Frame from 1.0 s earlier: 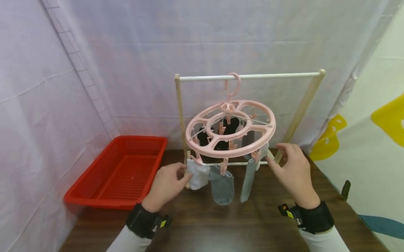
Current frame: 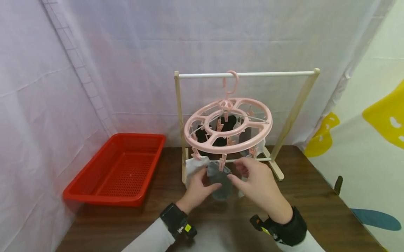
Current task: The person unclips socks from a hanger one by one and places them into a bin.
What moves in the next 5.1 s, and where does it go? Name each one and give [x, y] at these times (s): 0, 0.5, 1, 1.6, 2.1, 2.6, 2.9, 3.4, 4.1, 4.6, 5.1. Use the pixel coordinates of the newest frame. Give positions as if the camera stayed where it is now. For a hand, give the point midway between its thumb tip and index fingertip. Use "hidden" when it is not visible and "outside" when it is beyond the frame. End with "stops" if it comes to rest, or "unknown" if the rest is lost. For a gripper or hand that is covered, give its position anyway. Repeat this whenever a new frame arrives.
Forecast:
gray sock: [220, 181] [218, 182] [221, 189] [221, 192] stops
left hand: [217, 176] [219, 179] [223, 187] [223, 192] stops
right hand: [229, 170] [222, 165] [220, 165] [221, 164] [222, 164] [222, 164] [222, 164] [224, 164] [230, 158] stops

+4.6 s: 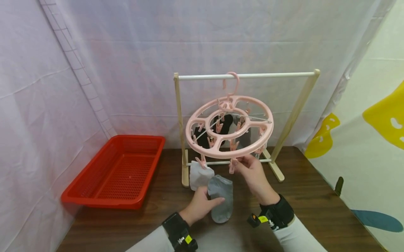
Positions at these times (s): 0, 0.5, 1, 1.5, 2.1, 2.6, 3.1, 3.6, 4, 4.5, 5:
gray sock: [221, 197] [221, 197] [221, 196] [215, 192] [206, 194] [198, 186] [167, 166] [137, 156] [130, 162] [133, 173] [134, 179]
left hand: [223, 195] [223, 194] [222, 193] [217, 190] [208, 192] [199, 183] [170, 164] [138, 152] [130, 156] [132, 165] [129, 164]
right hand: [231, 159] [230, 159] [229, 160] [230, 159] [225, 162] [225, 162] [225, 163] [225, 163] [225, 164] stops

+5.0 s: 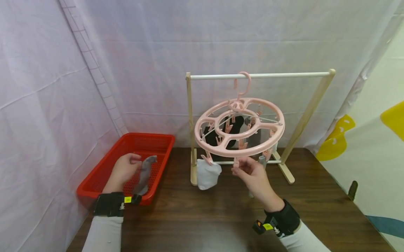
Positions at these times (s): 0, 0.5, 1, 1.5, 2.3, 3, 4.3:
left hand: [140, 161] [141, 159] [145, 155] [170, 155] [204, 157] [206, 150] [205, 144]
right hand: [232, 164] [232, 164] [232, 164] [234, 163] [235, 163] [238, 162] [262, 151]

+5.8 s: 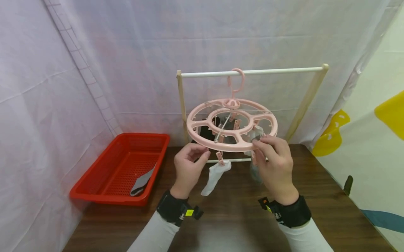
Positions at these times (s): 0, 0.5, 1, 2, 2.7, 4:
white sock: [215, 176] [228, 182] [227, 183] [229, 190] stops
left hand: [206, 150] [226, 166] [228, 171] [232, 178] stops
right hand: [252, 144] [256, 143] [257, 144] [257, 151] [236, 184] [225, 163]

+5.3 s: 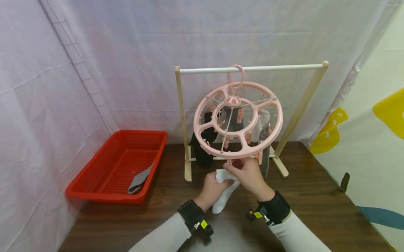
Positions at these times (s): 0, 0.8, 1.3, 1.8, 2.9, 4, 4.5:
white sock: [227, 190] [227, 189] [228, 188] [228, 187] [204, 180] [170, 156] [152, 153]
left hand: [231, 177] [230, 177] [232, 177] [230, 178] [206, 174] [169, 150] [148, 146]

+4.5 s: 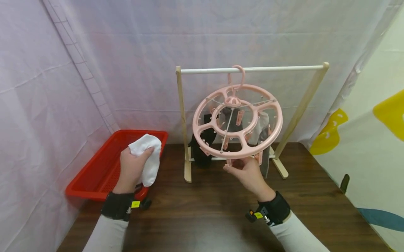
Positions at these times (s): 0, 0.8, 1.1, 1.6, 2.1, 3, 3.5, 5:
white sock: [150, 156] [138, 161] [139, 165] [139, 169] [136, 175] stops
left hand: [148, 146] [136, 149] [139, 152] [136, 151] [134, 149] [157, 150] [185, 146] [193, 138]
right hand: [224, 162] [223, 162] [223, 162] [223, 163] [223, 163] [225, 162] [226, 161] [239, 152]

